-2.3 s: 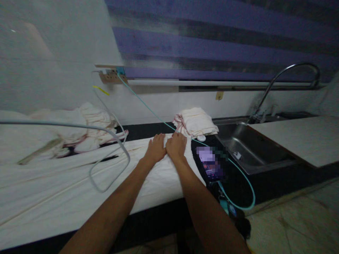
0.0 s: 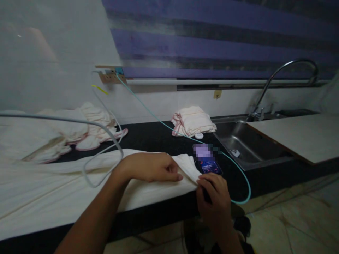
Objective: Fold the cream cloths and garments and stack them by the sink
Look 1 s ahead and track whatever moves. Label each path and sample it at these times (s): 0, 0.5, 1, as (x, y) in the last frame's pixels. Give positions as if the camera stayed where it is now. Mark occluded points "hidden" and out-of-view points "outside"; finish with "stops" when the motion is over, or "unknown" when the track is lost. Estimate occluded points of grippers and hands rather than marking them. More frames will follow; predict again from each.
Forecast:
long cream garment: (93, 188) (98, 187) (100, 189)

